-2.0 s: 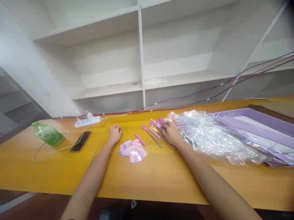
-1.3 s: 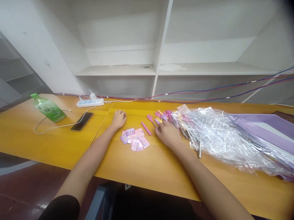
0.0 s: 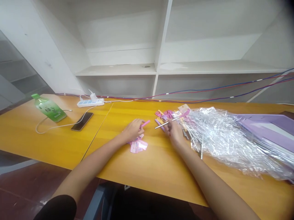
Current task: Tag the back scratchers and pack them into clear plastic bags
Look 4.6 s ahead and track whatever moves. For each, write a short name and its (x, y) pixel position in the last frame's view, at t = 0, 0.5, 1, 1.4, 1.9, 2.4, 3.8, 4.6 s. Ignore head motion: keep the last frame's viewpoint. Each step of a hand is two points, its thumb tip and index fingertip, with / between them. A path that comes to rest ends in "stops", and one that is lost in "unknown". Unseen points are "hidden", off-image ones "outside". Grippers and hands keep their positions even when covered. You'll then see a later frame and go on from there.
metal back scratcher rod with pink claw: (168, 122) (173, 119) (173, 119) (174, 120) (176, 123) (175, 127) (164, 126) (157, 126)
pink handle grip: (144, 125) (145, 126) (143, 125) (142, 125) (146, 128) (147, 131) (146, 130) (147, 135)
left hand: (141, 127)/(144, 124) (143, 127)/(144, 128) (142, 128)/(144, 127) (144, 126)/(147, 127) (150, 128)/(151, 127) (151, 134)/(153, 131) (152, 132)/(148, 133) (153, 134)/(149, 138)

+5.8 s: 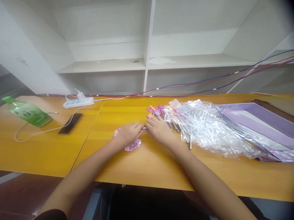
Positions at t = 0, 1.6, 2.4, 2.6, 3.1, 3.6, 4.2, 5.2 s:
metal back scratcher rod with pink claw: (149, 127) (157, 120) (151, 127) (155, 122) (164, 130) (154, 123) (151, 129) (142, 118)
pink handle grip: (136, 130) (121, 122) (120, 124) (98, 119) (92, 125) (116, 124) (134, 131) (133, 128)
left hand: (143, 131)/(140, 131) (129, 123)/(126, 123) (126, 126)/(127, 127) (108, 122)/(110, 124) (101, 125)/(102, 128) (121, 126)/(124, 128) (141, 133)/(139, 134) (136, 126)/(135, 123)
right hand: (147, 127)/(148, 129) (178, 118)/(180, 123) (164, 127)/(165, 131) (195, 127)/(199, 132) (220, 133)/(230, 139) (174, 117)/(176, 123) (151, 126)/(151, 130) (206, 104)/(203, 103)

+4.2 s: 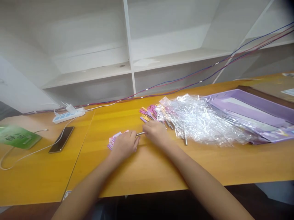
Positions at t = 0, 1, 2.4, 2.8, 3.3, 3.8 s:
metal back scratcher rod with pink claw: (145, 132) (134, 122) (137, 123) (137, 123) (137, 123) (129, 120)
clear plastic bag: hidden (188, 96) (178, 110) (179, 103) (235, 75) (169, 111)
left hand: (136, 137)/(134, 139) (128, 131)/(128, 128) (131, 133)/(131, 130) (131, 133)/(131, 130) (132, 133)/(132, 131) (131, 130)/(131, 129)
right hand: (145, 128)/(145, 132) (191, 99)/(189, 99) (174, 114)/(178, 115) (181, 113)/(181, 107) (210, 96)/(197, 97) (168, 107)/(166, 113)

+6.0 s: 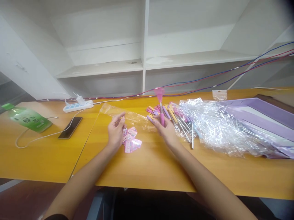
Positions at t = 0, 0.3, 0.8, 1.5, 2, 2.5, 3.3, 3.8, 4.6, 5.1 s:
metal back scratcher rod with pink claw: (160, 103) (153, 106) (149, 109) (146, 111) (150, 110) (149, 121) (142, 126) (136, 127) (120, 121) (110, 131)
pink handle grip: (162, 120) (156, 125) (153, 127) (151, 127) (160, 124) (169, 123) (160, 127) (155, 129) (139, 126) (131, 136)
clear plastic bag: (128, 116) (130, 117) (121, 122) (124, 132) (122, 126) (116, 125) (118, 127) (117, 126) (108, 118) (116, 132)
left hand: (125, 118)/(124, 113) (131, 123)/(120, 121) (142, 137)/(137, 127) (143, 142)/(141, 127) (138, 132)/(134, 122) (136, 130)/(131, 119) (140, 129)/(135, 120) (140, 129)/(136, 125) (138, 128)/(135, 124) (149, 143)/(147, 139)
right hand: (150, 121)/(151, 121) (146, 126)/(147, 128) (144, 129)/(151, 134) (144, 130)/(151, 137) (161, 117)/(159, 130) (163, 119)/(166, 126) (153, 125)/(158, 129) (149, 128)/(153, 130) (147, 130)/(147, 129) (143, 141)/(141, 141)

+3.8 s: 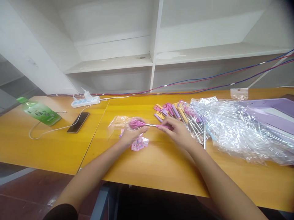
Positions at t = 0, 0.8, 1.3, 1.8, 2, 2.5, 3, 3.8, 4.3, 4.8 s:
metal back scratcher rod with pink claw: (144, 125) (128, 118) (118, 128) (116, 120) (121, 122) (132, 109) (133, 109) (134, 107) (139, 111) (159, 130)
pink handle grip: (164, 128) (148, 125) (139, 134) (137, 134) (140, 135) (140, 125) (141, 124) (144, 125) (149, 129) (159, 157)
clear plastic bag: (125, 123) (116, 114) (123, 129) (123, 123) (128, 126) (136, 117) (135, 113) (136, 110) (141, 116) (158, 142)
left hand: (149, 127)/(144, 123) (146, 126)/(143, 122) (157, 143)/(155, 138) (155, 144)/(156, 139) (156, 147)/(154, 145) (146, 123)/(146, 124) (150, 128)/(147, 131) (155, 136)/(154, 131) (155, 137)/(154, 138) (161, 168)/(160, 167)
right hand: (158, 127)/(161, 129) (156, 129)/(156, 127) (151, 140)/(150, 140) (149, 139)/(148, 133) (150, 139)/(145, 136) (154, 132)/(148, 129) (151, 136)/(150, 135) (152, 131)/(152, 126) (153, 133)/(156, 134) (156, 125)/(155, 124)

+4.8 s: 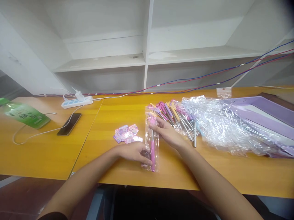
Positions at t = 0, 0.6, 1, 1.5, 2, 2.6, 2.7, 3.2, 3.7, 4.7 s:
metal back scratcher rod with pink claw: (153, 130) (146, 145) (147, 146) (145, 145) (136, 144) (135, 147) (138, 148) (143, 154) (143, 154) (142, 147)
pink handle grip: (153, 155) (152, 174) (154, 175) (152, 174) (146, 174) (138, 177) (139, 179) (140, 188) (140, 188) (141, 179)
clear plastic bag: (152, 141) (148, 158) (150, 159) (148, 158) (141, 155) (138, 158) (139, 159) (141, 168) (141, 168) (141, 160)
small pink paper tag: hidden hidden hidden hidden (142, 135) (146, 135) (151, 125) (148, 125) (145, 132) (143, 127)
left hand: (155, 166)/(154, 166) (141, 127)/(142, 122) (140, 124)/(141, 123) (137, 122)/(138, 122) (133, 124)/(134, 117) (137, 126)/(137, 117) (141, 129)/(140, 118) (142, 130)/(146, 125) (138, 126)/(146, 123) unknown
right hand: (149, 124)/(149, 123) (141, 145)/(138, 141) (141, 146)/(138, 141) (141, 147)/(140, 143) (140, 138)/(141, 132) (145, 133)/(148, 133) (150, 124)/(152, 125) (151, 123)/(151, 122) (148, 129)/(144, 129) (149, 128)/(146, 131)

